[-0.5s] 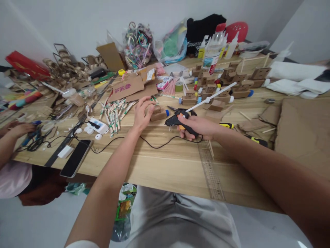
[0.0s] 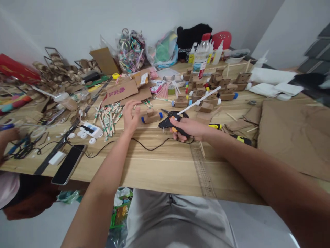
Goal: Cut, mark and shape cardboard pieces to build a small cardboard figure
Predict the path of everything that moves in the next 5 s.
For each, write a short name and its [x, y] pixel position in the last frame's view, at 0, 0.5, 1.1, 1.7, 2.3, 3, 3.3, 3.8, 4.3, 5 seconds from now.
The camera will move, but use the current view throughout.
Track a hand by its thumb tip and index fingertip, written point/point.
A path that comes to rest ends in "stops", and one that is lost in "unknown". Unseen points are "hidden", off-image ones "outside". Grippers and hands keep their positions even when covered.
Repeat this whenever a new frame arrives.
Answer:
black hot glue gun: [172, 122] [169, 134] [165, 140] [165, 133] [169, 135] stops
cardboard figure with dark blue caps: [152, 118] [152, 117] [140, 107] [136, 105] [144, 109] [146, 109] [148, 110] [149, 110] [148, 118] [146, 116]
small folded cardboard piece: [151, 112] [151, 113] [138, 103] [140, 103] [142, 103] [145, 102] [148, 102] [148, 102] [148, 114] [146, 112]
left hand: [140, 106]/[142, 105] [151, 123]/[147, 114] [137, 106]/[136, 108] [132, 102]/[133, 107] [141, 111]/[136, 109] [144, 111]/[139, 108] [146, 112]/[141, 108] [147, 112]/[141, 106] [147, 122]/[143, 114] [145, 122]/[142, 110]
right hand: [165, 119]/[171, 132] [158, 128]/[170, 142] [159, 136]/[173, 147] [159, 135]/[170, 140] [164, 130]/[177, 134] [154, 115]/[154, 110] [157, 115]/[157, 110] [157, 113]/[157, 108] [160, 117]/[159, 113] [162, 115]/[158, 113]

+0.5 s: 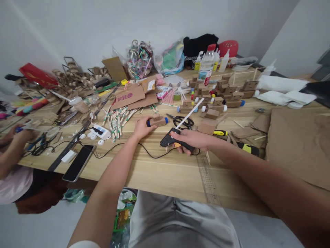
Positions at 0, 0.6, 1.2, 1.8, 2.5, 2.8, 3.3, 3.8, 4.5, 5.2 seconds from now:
black hot glue gun: [173, 138] [169, 144] [170, 137] [173, 139] stops
cardboard figure with dark blue caps: [157, 121] [146, 112] [143, 110] [150, 114] [152, 114] [154, 115] [155, 114] [153, 122] stops
small folded cardboard piece: [156, 117] [145, 108] [147, 108] [148, 108] [152, 107] [154, 107] [154, 107] [153, 118] stops
left hand: [156, 127]/[153, 118] [144, 111]/[142, 112] [139, 107]/[139, 111] [147, 115]/[142, 113] [150, 115]/[145, 113] [152, 116]/[147, 112] [153, 116]/[147, 111] [152, 126]/[149, 118] [150, 126]/[147, 114] [151, 126]/[148, 118]
right hand: [163, 133]/[174, 147] [164, 140]/[177, 152] [164, 139]/[174, 144] [169, 134]/[181, 139] [160, 120]/[160, 115] [162, 119]/[162, 115] [163, 118]/[163, 114] [165, 121]/[164, 117] [167, 120]/[163, 118] [188, 107]/[184, 101]

